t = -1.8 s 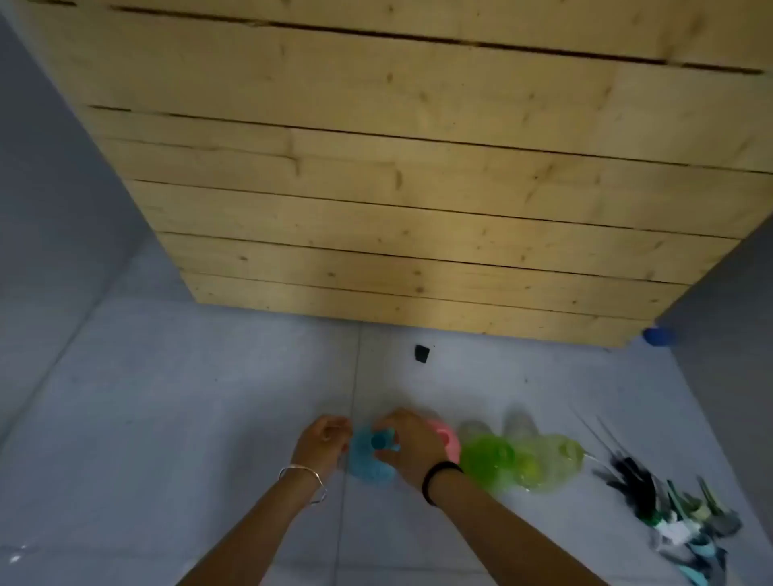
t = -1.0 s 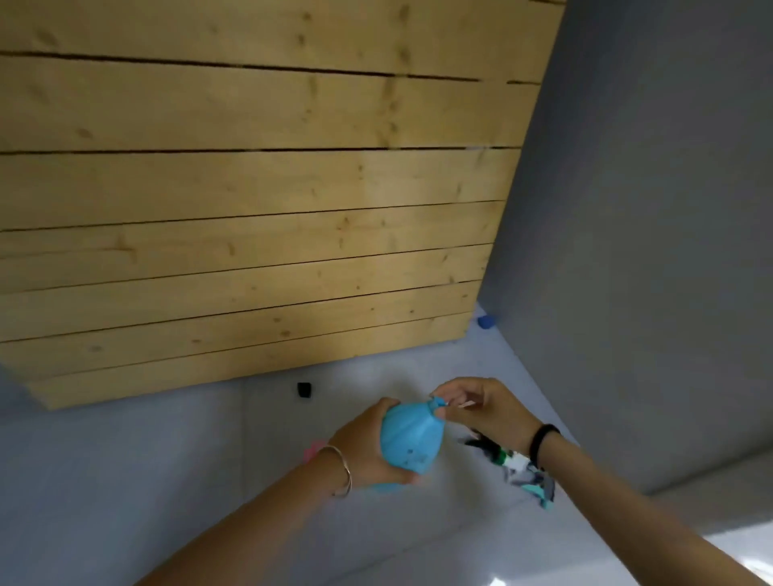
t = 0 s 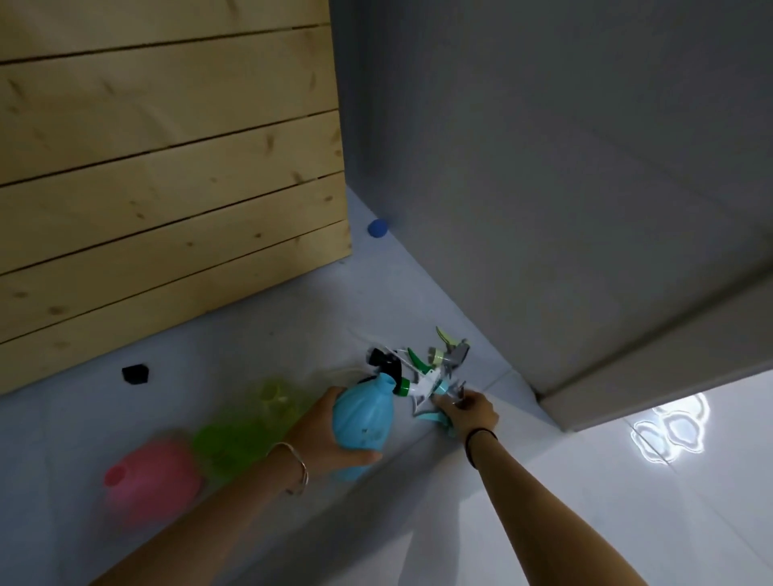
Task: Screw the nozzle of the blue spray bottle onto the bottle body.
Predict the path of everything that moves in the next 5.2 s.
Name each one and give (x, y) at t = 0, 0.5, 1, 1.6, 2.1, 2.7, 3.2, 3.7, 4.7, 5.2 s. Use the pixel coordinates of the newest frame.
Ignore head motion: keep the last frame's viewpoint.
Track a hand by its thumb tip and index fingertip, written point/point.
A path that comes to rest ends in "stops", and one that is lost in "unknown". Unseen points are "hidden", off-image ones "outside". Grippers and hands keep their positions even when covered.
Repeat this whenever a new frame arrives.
blue spray bottle body: (362, 419) (352, 410) outside outside outside hidden hidden outside hidden hidden
grey and blue spray nozzle: (443, 406) (458, 412) (567, 324) hidden hidden hidden hidden hidden hidden hidden
left hand: (377, 456)/(358, 396) (370, 456)/(344, 387) outside/(71, 493) outside unknown
right hand: (430, 393)/(448, 400) (456, 407)/(453, 420) (536, 308)/(511, 289) unknown

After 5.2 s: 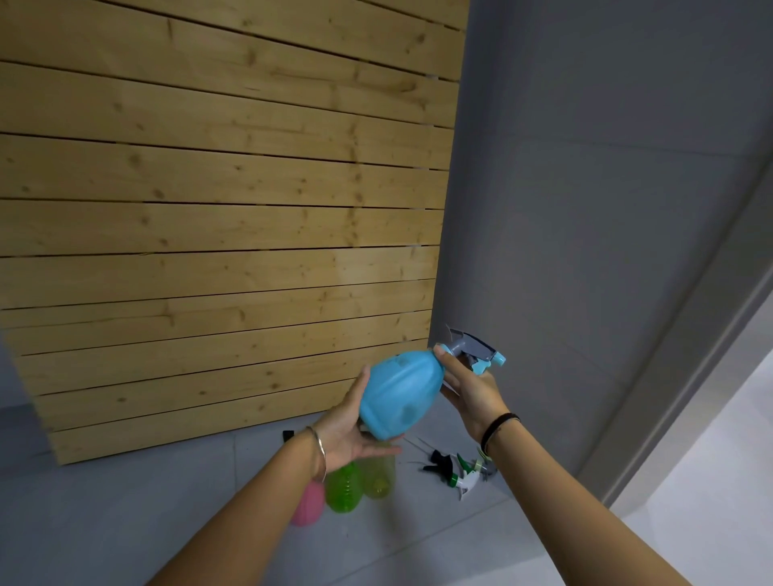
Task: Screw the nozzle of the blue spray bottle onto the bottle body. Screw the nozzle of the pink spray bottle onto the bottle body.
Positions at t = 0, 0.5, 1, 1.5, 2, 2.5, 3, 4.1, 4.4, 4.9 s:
blue spray bottle body: (401, 393) (396, 382) (391, 384) (362, 409) (296, 421) (272, 454) (263, 500) (263, 517) (269, 523) (269, 523)
grey and blue spray nozzle: (471, 350) (477, 343) (459, 330) (397, 320) (314, 349) (254, 417) (253, 458) (256, 471) (256, 461) (256, 461)
pink spray bottle body: (307, 504) (307, 504) (307, 504) (307, 504) (307, 504) (307, 504) (307, 504) (306, 494) (308, 458) (404, 441)
left hand: (375, 365)/(393, 385) (383, 377)/(389, 370) (381, 384)/(389, 373) (347, 400)/(375, 401) (300, 412)/(297, 384) (254, 416)/(259, 426) (255, 453)/(260, 464) (257, 466)/(255, 472) (274, 432)/(251, 418) (407, 456)/(398, 416)
right hand: (435, 349)/(432, 349) (439, 341)/(428, 341) (426, 333)/(418, 336) (377, 333)/(369, 334) (321, 325)/(312, 335) (248, 398)/(240, 400) (292, 465)/(292, 451) (295, 471)/(294, 464) (309, 428)/(312, 424) (420, 400)/(416, 402)

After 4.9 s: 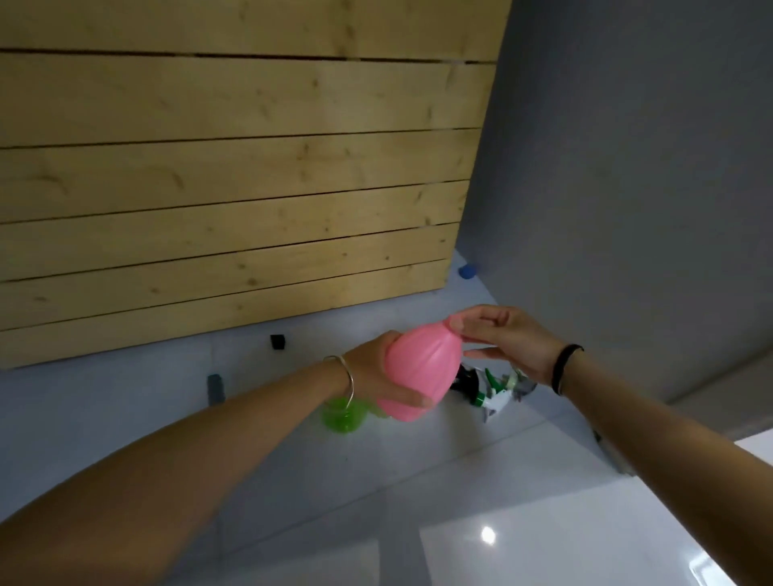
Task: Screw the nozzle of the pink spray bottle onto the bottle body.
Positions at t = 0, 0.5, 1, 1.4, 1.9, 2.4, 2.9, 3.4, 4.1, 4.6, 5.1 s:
pink spray bottle body: (422, 367) (434, 339) (424, 327) (433, 320) (420, 299) (363, 361) (391, 361) (403, 349) (404, 306) (422, 314) (416, 323)
black spray nozzle: (466, 383) (466, 383) (462, 382) (500, 343) (602, 248) outside (534, 228) (559, 228) (603, 226) (607, 234) (599, 231)
left hand: (427, 403)/(415, 338) (456, 367)/(434, 318) (442, 352)/(421, 305) (452, 351)/(432, 299) (435, 351)/(406, 267) (382, 439)/(346, 322) (413, 448)/(380, 321) (422, 419)/(385, 295) (379, 279)/(386, 284) (377, 279)/(384, 294) (350, 259)/(398, 299)
right hand: (452, 325)/(444, 324) (488, 368)/(489, 379) (461, 379)/(479, 386) (498, 343)/(501, 352) (597, 235)/(598, 247) outside/(771, 145) (528, 215)/(507, 208) (478, 255)/(474, 246) (499, 233)/(492, 240) (514, 228)/(493, 238) (508, 230)/(483, 240)

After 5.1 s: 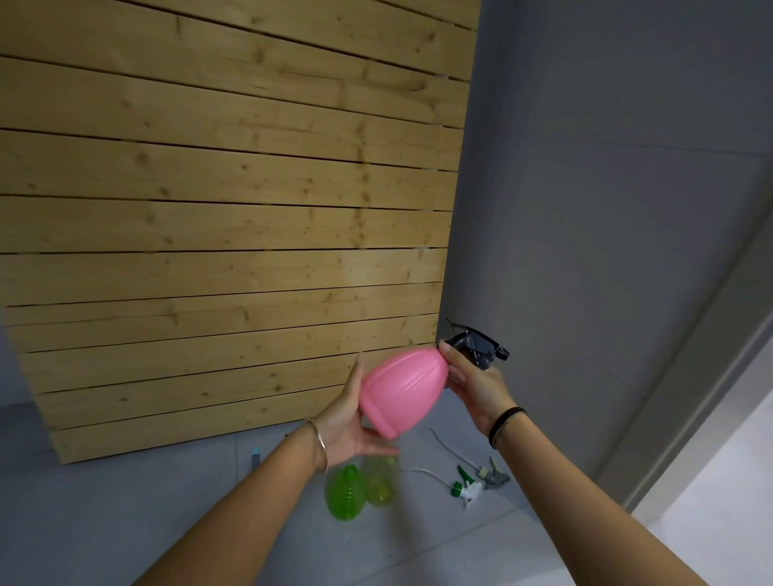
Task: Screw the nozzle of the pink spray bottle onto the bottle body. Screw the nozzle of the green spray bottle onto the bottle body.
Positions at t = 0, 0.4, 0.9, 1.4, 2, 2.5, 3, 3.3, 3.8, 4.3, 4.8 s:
pink spray bottle body: (402, 391) (399, 390) (391, 396) (360, 424) (328, 415) (310, 448) (305, 485) (306, 498) stops
black spray nozzle: (476, 346) (472, 343) (460, 330) (405, 334) (350, 339) (323, 390) (307, 439) (305, 459) stops
left hand: (376, 356)/(393, 381) (376, 363)/(387, 382) (378, 368)/(399, 380) (363, 391)/(384, 395) (345, 402)/(332, 368) (270, 397)/(271, 421) (257, 459)/(255, 483) (265, 473)/(260, 492) (265, 470)/(261, 487) (267, 468)/(255, 483) (274, 462)/(248, 472)
right hand: (439, 345)/(433, 350) (433, 345)/(429, 345) (433, 338)/(415, 336) (383, 351)/(370, 350) (360, 322)/(357, 337) (313, 380)/(315, 381) (295, 438)/(302, 428) (293, 458)/(300, 445) (296, 465)/(302, 453) (326, 454)/(330, 446) (347, 482)/(347, 470)

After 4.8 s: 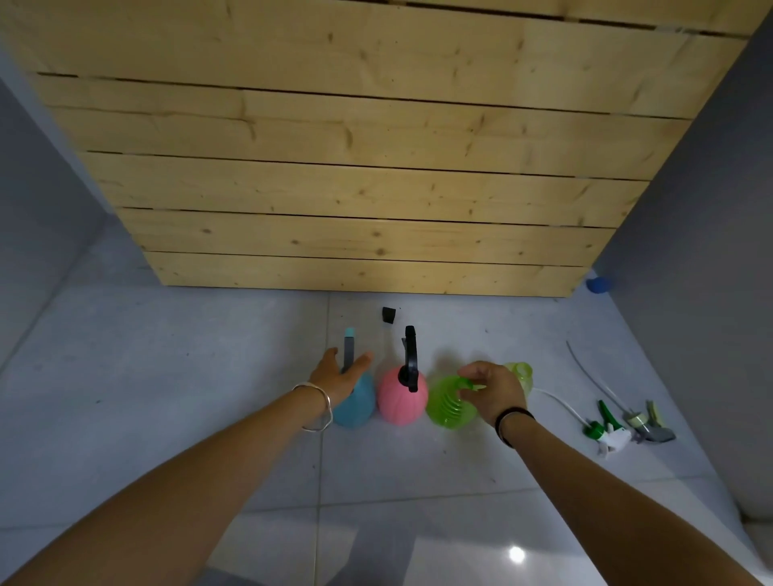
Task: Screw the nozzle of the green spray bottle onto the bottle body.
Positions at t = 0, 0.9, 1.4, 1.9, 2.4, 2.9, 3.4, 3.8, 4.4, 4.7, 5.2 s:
green ribbed spray bottle body: (452, 402) (628, 366) (597, 422) (577, 436) (570, 441) (581, 422) (601, 340) (518, 353) (563, 384) (577, 395) (618, 359)
white and green spray nozzle: (609, 434) (609, 434) (609, 434) (611, 440) (601, 454) (694, 431) outside outside (772, 289) (760, 273) outside
left hand: (370, 352)/(338, 349) (669, 437)/(620, 333) (632, 466)/(601, 411) (615, 471)/(584, 422) (606, 476)/(577, 429) (620, 464)/(585, 412) (665, 409)/(599, 321) (567, 430)/(508, 338) (643, 504)/(568, 349) (668, 515)/(605, 358) (686, 442)/(649, 335)
right hand: (458, 395)/(460, 379) (694, 346)/(696, 328) (675, 432)/(664, 432) (607, 442)/(609, 442) (586, 464)/(615, 462) (663, 447)/(679, 439) outside outside (696, 352)/(713, 295) (697, 358)/(676, 309) outside/(726, 217)

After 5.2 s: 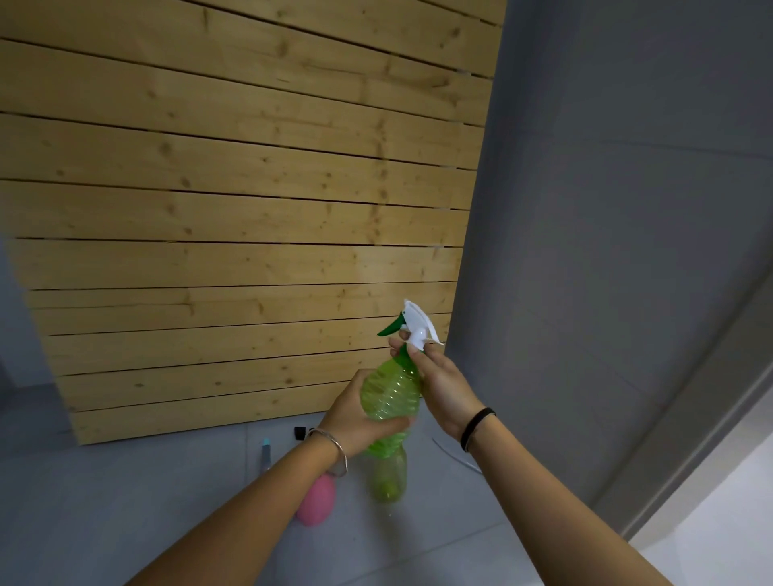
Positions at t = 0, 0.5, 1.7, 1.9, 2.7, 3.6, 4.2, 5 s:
green ribbed spray bottle body: (390, 400) (393, 400) (395, 394) (397, 394) (400, 381) (398, 381) (402, 375) (380, 373)
white and green spray nozzle: (415, 326) (421, 325) (428, 315) (429, 313) (433, 298) (432, 301) (445, 305) (406, 301)
left hand: (409, 424)/(390, 384) (414, 417)/(395, 380) (416, 409)/(396, 344) (418, 403)/(390, 334) (418, 383)/(405, 323) (416, 382)/(403, 323) (419, 380)/(403, 354) (403, 381)/(373, 349)
right hand: (402, 345)/(392, 339) (408, 336)/(393, 331) (405, 336)/(399, 325) (408, 338)/(407, 326) (415, 319)/(405, 316) (406, 324)/(399, 318) (417, 319)/(407, 313) (400, 314)/(388, 314)

